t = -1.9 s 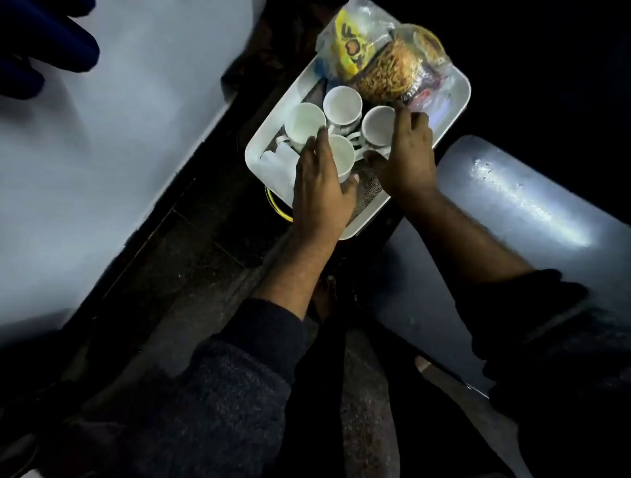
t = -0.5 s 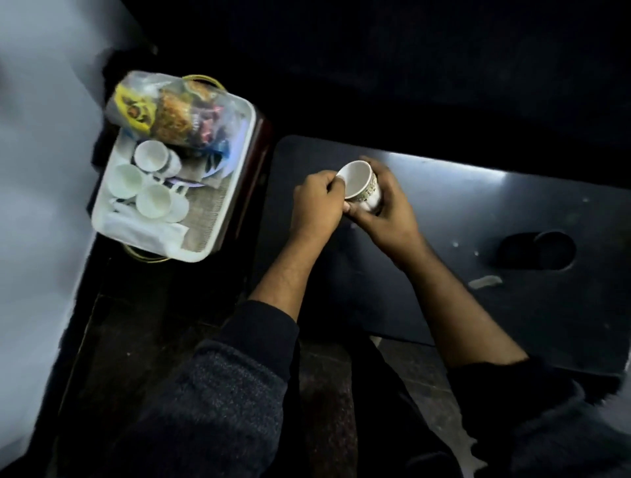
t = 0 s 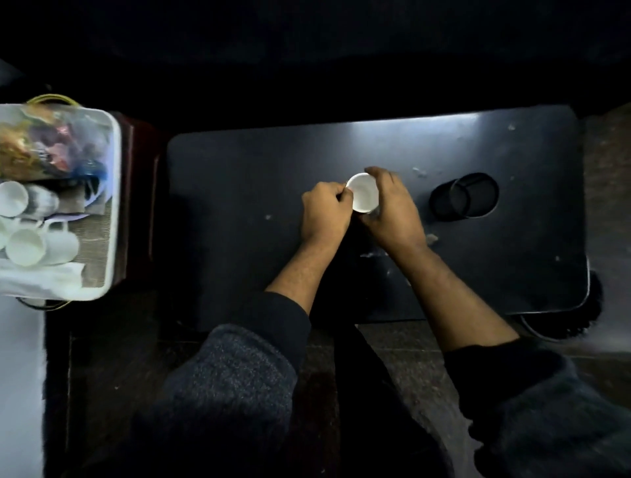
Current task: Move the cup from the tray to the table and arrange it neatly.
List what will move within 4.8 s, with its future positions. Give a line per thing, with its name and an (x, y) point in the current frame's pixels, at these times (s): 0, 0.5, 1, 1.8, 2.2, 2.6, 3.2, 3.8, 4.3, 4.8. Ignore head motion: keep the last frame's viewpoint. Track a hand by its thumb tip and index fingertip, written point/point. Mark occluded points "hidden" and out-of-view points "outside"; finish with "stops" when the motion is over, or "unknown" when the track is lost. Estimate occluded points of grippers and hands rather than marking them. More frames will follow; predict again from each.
white patterned cup: (363, 194) (371, 183) (357, 186) hidden hidden (369, 183) stops
plain white mug: (39, 245) (39, 245) (39, 245) (39, 245) (39, 245) (58, 238) (64, 196) (70, 186) (192, 192) (304, 219)
white scalloped cup: (25, 200) (25, 200) (25, 200) (25, 200) (25, 200) (25, 200) (25, 200) (20, 199) (118, 211) (255, 218)
left hand: (346, 189)/(350, 193) (357, 187)/(363, 189) (312, 190)/(310, 174) (47, 272)/(15, 264) (55, 255)/(16, 253) (70, 252)/(24, 237) (23, 199)/outside (42, 203)/(0, 198) (149, 220)/(100, 201) (269, 230)/(246, 202)
right hand: (355, 209)/(366, 174) (366, 199)/(370, 161) (356, 183)/(348, 143) (71, 251)/(40, 221) (61, 224)/(48, 212) (88, 239)/(79, 220) (63, 221)/(50, 169) (72, 214)/(62, 157) (187, 216)/(199, 169) (299, 237)/(311, 196)

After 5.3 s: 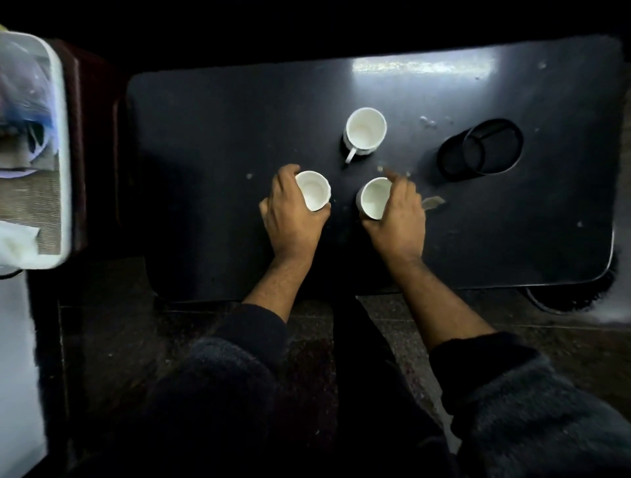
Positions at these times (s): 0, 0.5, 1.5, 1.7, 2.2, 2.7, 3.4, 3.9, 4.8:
white scalloped cup: (313, 190) (298, 207) (283, 222) stops
plain white mug: outside outside outside outside outside outside (141, 105) (259, 128) (275, 145)
left hand: (328, 204)/(296, 172) (316, 218)/(283, 196) (99, 236)/(38, 220) outside outside outside (143, 159)/(119, 113) (229, 156)/(230, 118) (233, 168)/(244, 142)
right hand: (363, 215)/(386, 177) (332, 215)/(364, 153) (95, 205)/(100, 169) (8, 227)/(3, 185) outside outside (87, 109)/(124, 69) (234, 136)/(256, 98) (260, 171)/(270, 107)

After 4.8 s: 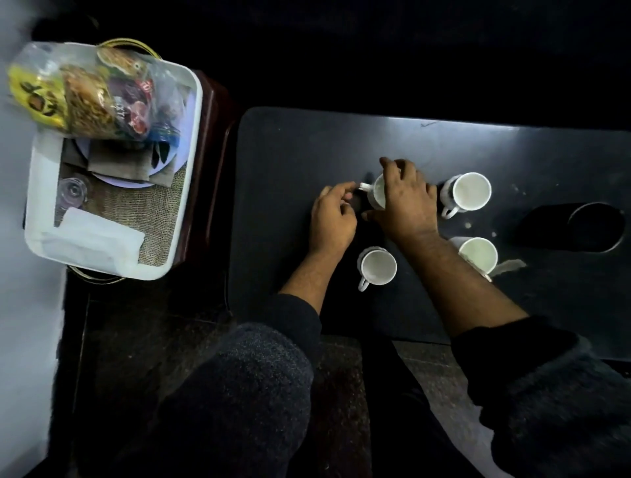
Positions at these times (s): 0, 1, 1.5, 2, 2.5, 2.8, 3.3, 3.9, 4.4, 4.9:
plain white mug: (476, 255) (476, 255) (476, 255) (476, 255) (476, 255) (468, 253) (466, 266) (449, 254) (454, 260) (451, 260)
white scalloped cup: (377, 267) (377, 267) (377, 267) (377, 267) (377, 267) (382, 262) (395, 274) (390, 266) (384, 263) (384, 262)
left hand: (341, 209)/(353, 187) (355, 223)/(351, 191) (342, 227)/(354, 195) (374, 207)/(373, 168) (389, 225)/(368, 208) (417, 272)/(374, 249) (379, 288)/(407, 257) (404, 279)/(375, 257) (384, 284)/(380, 244) (380, 285)/(379, 238)
right hand: (364, 216)/(386, 160) (370, 211)/(359, 170) (370, 209)/(384, 162) (454, 223)/(456, 176) (466, 226)/(499, 185) (450, 265)/(498, 245) (473, 279)/(477, 249) (454, 279)/(470, 235) (450, 280)/(462, 247) (448, 276)/(464, 235)

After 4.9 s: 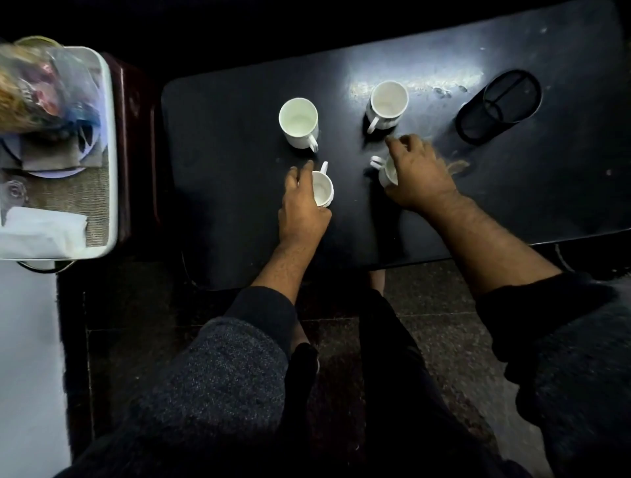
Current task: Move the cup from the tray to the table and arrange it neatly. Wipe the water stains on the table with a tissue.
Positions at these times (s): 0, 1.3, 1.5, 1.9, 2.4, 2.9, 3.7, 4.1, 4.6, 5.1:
white paper tissues: (42, 234) (42, 234) (42, 234) (31, 233) outside outside outside outside outside (596, 52)
left hand: (323, 212)/(310, 165) outside outside (21, 234)/(2, 229) outside outside outside outside (580, 94)/(599, 29) (554, 115)/(498, 62)
right hand: (386, 185)/(391, 141) (5, 183)/(1, 159) (6, 236)/(17, 202) (39, 236)/(39, 205) outside outside outside outside outside outside

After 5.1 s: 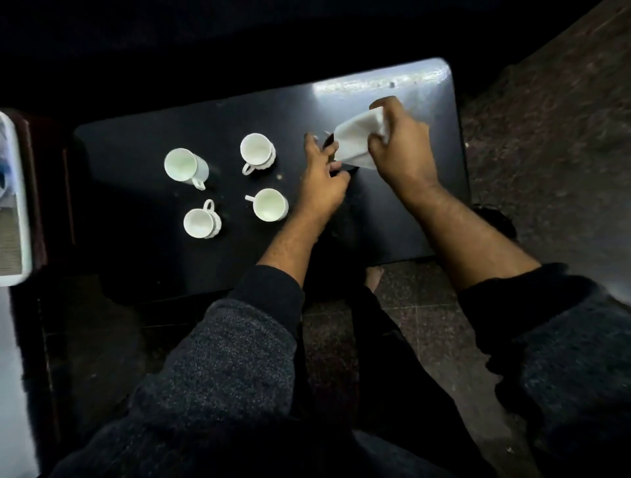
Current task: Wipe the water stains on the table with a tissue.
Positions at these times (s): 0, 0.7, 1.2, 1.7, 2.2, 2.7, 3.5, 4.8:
white paper tissues: (359, 139) (344, 144) (349, 144) (344, 144) (344, 145) (337, 145) (342, 143) (350, 140)
left hand: (343, 181)/(306, 138) (333, 166)/(304, 136) (350, 131)/(326, 125) (338, 149)/(334, 133) (333, 145)/(334, 140) (324, 156)/(328, 141) (340, 148)/(327, 143) outside
right hand: (380, 136)/(377, 108) (359, 145)/(355, 126) (363, 123)/(368, 117) (351, 130)/(358, 115) (334, 142)/(356, 124) (365, 146)/(364, 128) (344, 145)/(360, 123) outside

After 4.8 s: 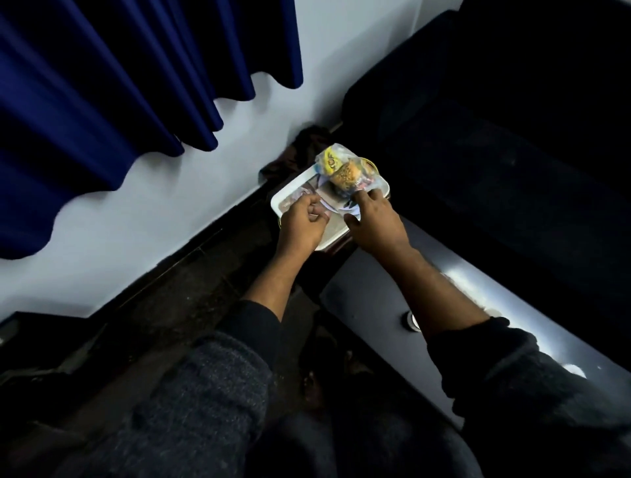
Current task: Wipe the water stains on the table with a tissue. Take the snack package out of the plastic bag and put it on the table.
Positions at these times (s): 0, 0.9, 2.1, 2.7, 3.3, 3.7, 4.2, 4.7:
clear zip bag of snacks: (347, 172) (341, 155) (345, 137) (380, 131) (412, 130) (447, 150) (481, 178) (469, 180)
left hand: (326, 214)/(319, 201) (333, 163)/(328, 164) (342, 129)/(345, 151) (378, 121)/(403, 137) (385, 137)/(396, 141) (406, 171)/(404, 156) (441, 166)/(429, 169) (430, 154)/(418, 163)
right hand: (346, 217)/(356, 194) (357, 169)/(367, 180) (347, 157)/(359, 150) (438, 128)/(409, 154) (474, 139)/(483, 128) (526, 150)/(528, 155) (522, 178)/(504, 160) (510, 194)/(518, 187)

